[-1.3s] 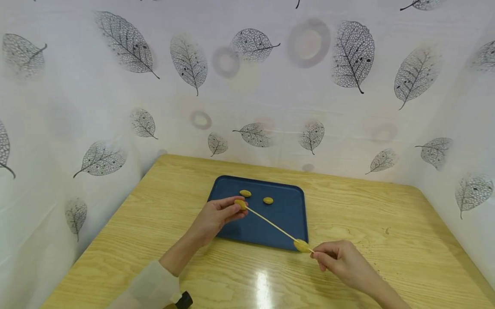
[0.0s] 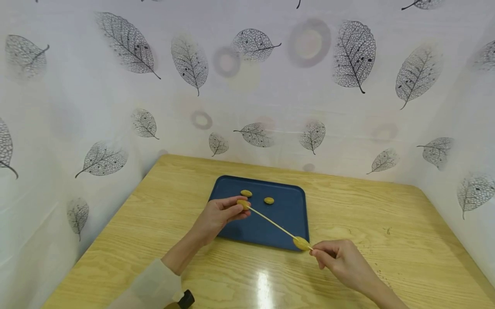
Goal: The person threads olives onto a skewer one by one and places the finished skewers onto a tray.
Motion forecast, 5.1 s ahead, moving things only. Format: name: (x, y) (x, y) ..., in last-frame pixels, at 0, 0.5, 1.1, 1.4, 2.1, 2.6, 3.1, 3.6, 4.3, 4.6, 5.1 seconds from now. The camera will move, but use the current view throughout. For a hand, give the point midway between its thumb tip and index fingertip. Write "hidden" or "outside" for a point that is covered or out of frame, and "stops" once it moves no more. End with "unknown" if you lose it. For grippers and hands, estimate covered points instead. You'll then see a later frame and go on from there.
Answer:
wooden skewer with olive: (278, 226) (278, 225) (277, 224) (277, 224) (274, 223) (273, 222) (271, 222) (269, 221) stops
right hand: (312, 259) (311, 257) (309, 256) (308, 256) (307, 257) (305, 257) (302, 256) (301, 253) stops

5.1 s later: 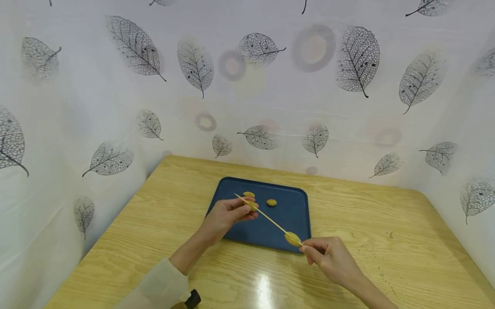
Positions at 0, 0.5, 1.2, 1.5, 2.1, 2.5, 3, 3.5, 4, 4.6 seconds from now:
yellow-green olive: (252, 206) (253, 206) (255, 208) (256, 209) (257, 209) (257, 210) (259, 211) stops
left hand: (253, 206) (253, 206) (256, 208) (256, 209) (257, 209) (257, 211) stops

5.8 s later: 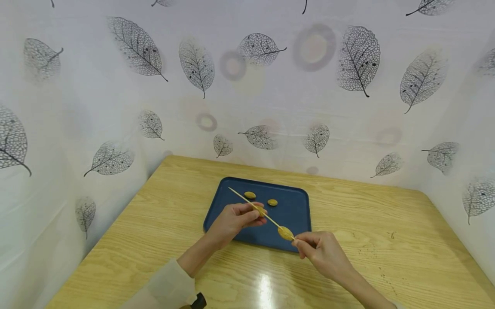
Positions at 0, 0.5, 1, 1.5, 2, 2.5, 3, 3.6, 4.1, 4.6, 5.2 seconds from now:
right hand: (293, 248) (291, 246) (290, 245) (289, 244) (288, 243) stops

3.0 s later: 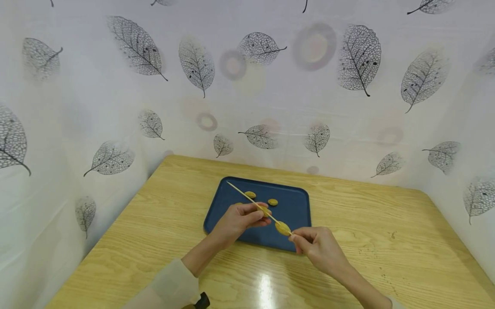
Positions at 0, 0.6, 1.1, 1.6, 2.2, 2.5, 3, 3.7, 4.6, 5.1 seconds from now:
wooden skewer with olive: (261, 209) (260, 209) (259, 208) (258, 207) (258, 207) (259, 207) (258, 208) (259, 210) (261, 216) (269, 218)
yellow-green olive: (265, 211) (266, 212) (266, 213) (267, 213) (268, 215) (268, 215) (268, 216) (269, 218) (270, 223) (277, 225)
left hand: (267, 213) (267, 211) (267, 213) (267, 212) (268, 214) (268, 215) (269, 216) (270, 219) (270, 223) (265, 221)
right hand: (289, 242) (288, 242) (286, 241) (286, 240) (286, 241) (285, 242) (286, 243) (287, 244) (292, 249) (302, 248)

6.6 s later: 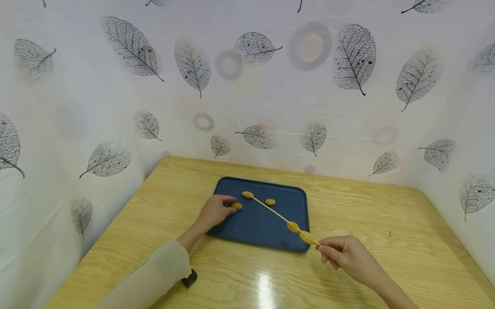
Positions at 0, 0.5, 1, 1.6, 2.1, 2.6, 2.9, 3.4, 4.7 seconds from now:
wooden skewer with olive: (284, 219) (284, 220) (286, 220) (280, 225) (279, 226) (279, 226) (278, 227) (277, 227) (274, 226)
yellow-green olive: (293, 227) (293, 227) (296, 228) (290, 233) (289, 234) (289, 234) (288, 235) (286, 237) (283, 235)
left hand: (236, 206) (237, 206) (241, 202) (240, 203) (240, 203) (242, 202) (241, 203) (244, 204) (247, 207)
right hand: (317, 249) (317, 250) (319, 252) (316, 255) (315, 254) (314, 255) (313, 255) (313, 258) (313, 259)

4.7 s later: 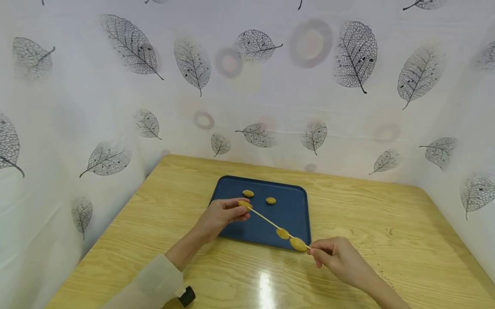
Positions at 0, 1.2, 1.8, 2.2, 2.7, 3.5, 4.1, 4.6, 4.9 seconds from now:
wooden skewer with olive: (275, 225) (271, 223) (269, 221) (269, 221) (267, 219) (265, 217) stops
yellow-green olive: (283, 233) (280, 231) (278, 230) (277, 229) (275, 228) (273, 227) (271, 225) stops
left hand: (248, 205) (251, 207) (252, 207) (253, 208) (253, 209) (255, 209) stops
right hand: (313, 258) (307, 257) (307, 255) (306, 256) (303, 255) (299, 253) (297, 252) stops

